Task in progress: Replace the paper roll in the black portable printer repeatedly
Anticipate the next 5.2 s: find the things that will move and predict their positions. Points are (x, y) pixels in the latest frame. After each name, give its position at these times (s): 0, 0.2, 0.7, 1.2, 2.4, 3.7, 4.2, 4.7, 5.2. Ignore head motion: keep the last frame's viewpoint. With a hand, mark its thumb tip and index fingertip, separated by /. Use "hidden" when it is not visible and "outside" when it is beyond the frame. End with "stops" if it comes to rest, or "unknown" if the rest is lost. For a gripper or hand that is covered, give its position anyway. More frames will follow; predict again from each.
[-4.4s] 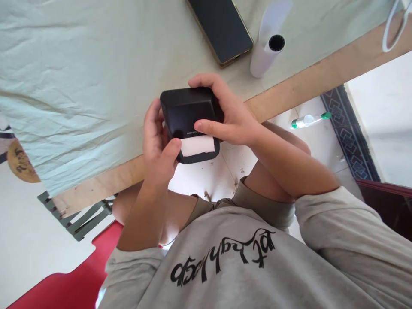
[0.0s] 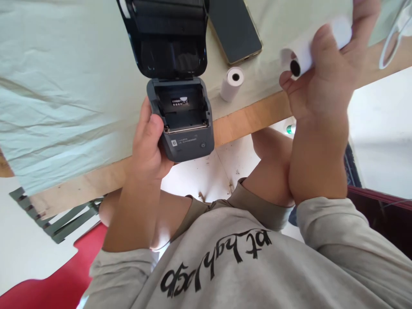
black portable printer: (180, 112) (180, 114) (179, 115) (182, 115) (184, 126) (183, 120) (181, 125) stops
white paper roll with wide black core: hidden (287, 75) (280, 56) (287, 43) hidden hidden hidden hidden hidden
left hand: (150, 114)/(166, 92) (150, 117)/(166, 93) (154, 116)/(166, 92) (156, 118)/(165, 95) (165, 124)/(163, 95) (186, 153)/(159, 95) (176, 141)/(163, 100) (141, 115)/(159, 92) (141, 109)/(165, 110)

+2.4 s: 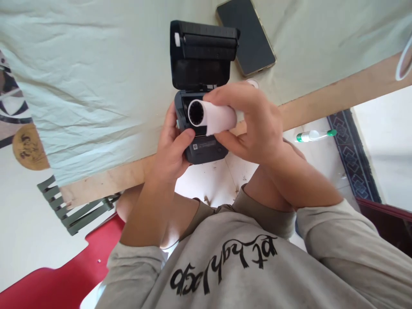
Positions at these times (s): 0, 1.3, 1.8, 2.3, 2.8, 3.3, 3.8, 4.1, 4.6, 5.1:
black portable printer: (202, 129) (201, 124) (200, 128) (201, 128) (198, 127) (200, 124) (199, 130) (201, 128) (197, 123) (197, 122)
white paper roll with wide black core: hidden hidden hidden hidden hidden (205, 132) (206, 134) (209, 139) (251, 99) (310, 59)
left hand: (186, 127)/(185, 101) (202, 153)/(181, 101) (195, 142)/(185, 105) (168, 118)/(183, 98) (165, 113)/(186, 114) (179, 125)/(193, 115) (186, 129)/(195, 113) (186, 129)/(198, 118) (177, 122)/(190, 116) (173, 121)/(190, 113)

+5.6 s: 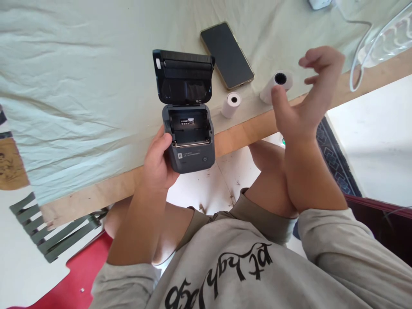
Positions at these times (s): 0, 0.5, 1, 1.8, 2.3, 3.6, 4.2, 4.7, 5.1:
white paper roll with narrow core: (230, 105) (233, 100) (225, 110) (186, 136) (193, 140) hidden (194, 135) (202, 146) (241, 95)
left hand: (167, 128)/(180, 122) (165, 128)/(181, 123) (170, 127)/(184, 122) (169, 130)/(181, 123) (193, 154)/(161, 108) (158, 123)/(174, 129) (170, 128)/(184, 121) (177, 134)/(187, 122) (159, 124)/(178, 124)
right hand: (266, 92)/(285, 62) (226, 110)/(235, 76) (215, 128)/(217, 88) (201, 139)/(195, 143) (222, 110)/(223, 70) (197, 151)/(185, 106) (211, 116)/(213, 118) (211, 146)/(199, 131) (229, 100)/(231, 94)

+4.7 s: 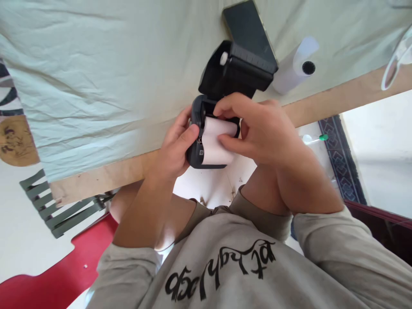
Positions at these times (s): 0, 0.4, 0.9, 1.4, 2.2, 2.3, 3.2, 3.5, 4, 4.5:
black portable printer: (214, 118) (202, 118) (207, 115) (207, 115) (207, 116) (208, 116) (208, 116) (206, 121) (205, 116) (210, 116)
white paper roll with wide black core: (294, 71) (294, 71) (294, 71) (319, 64) (311, 69) (311, 65) (249, 95) (215, 111) (206, 128) (213, 132)
white paper roll with narrow core: (219, 136) (265, 84) (247, 88) stops
left hand: (195, 120)/(204, 110) (176, 109)/(194, 111) (185, 109)/(198, 108) (184, 105)/(199, 106) (187, 110)/(198, 108) (185, 110)/(197, 108) (188, 108)/(198, 105) (192, 116)/(195, 106) (195, 124)/(195, 112) (208, 144)/(197, 110)
right hand: (227, 137)/(217, 120) (249, 90)/(252, 84) (291, 83)/(312, 49) (318, 76)/(337, 38) (314, 65)/(319, 46) (321, 66)/(314, 51) unknown

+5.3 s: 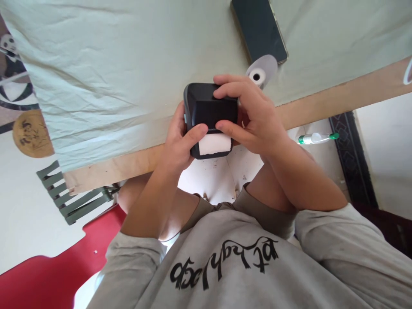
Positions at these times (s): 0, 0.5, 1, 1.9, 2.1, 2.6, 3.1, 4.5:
black portable printer: (210, 117) (212, 118) (215, 109) stops
white paper roll with wide black core: hidden hidden (216, 121) (288, 87) (296, 76) (305, 63) (300, 62) (300, 62)
left hand: (205, 120)/(202, 100) (185, 99)/(200, 106) (200, 110)/(207, 99) (196, 110)/(207, 104) (196, 110)/(206, 105) (195, 110)/(207, 108) (195, 108)/(207, 104) (196, 108)/(208, 103)
right hand: (217, 122)/(209, 97) (220, 132)/(215, 98) (223, 121)/(217, 96) (282, 95)/(274, 70) unknown

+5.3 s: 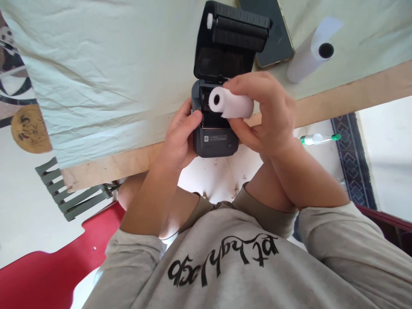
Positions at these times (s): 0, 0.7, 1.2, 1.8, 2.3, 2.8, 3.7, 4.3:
black portable printer: (216, 116) (214, 105) (217, 110) (214, 113) (215, 115) (215, 113) (217, 107) (214, 105)
white paper roll with narrow core: (230, 103) (215, 121) (220, 125) hidden hidden hidden (219, 117) (230, 119)
left hand: (198, 106)/(209, 102) (209, 121)/(199, 89) (215, 137)/(199, 88) (204, 123)/(199, 95) (208, 117)/(206, 98) (185, 93)/(208, 91) (197, 104)/(206, 95) (194, 100)/(205, 95)
right hand: (236, 119)/(222, 95) (219, 140)/(224, 142) unknown

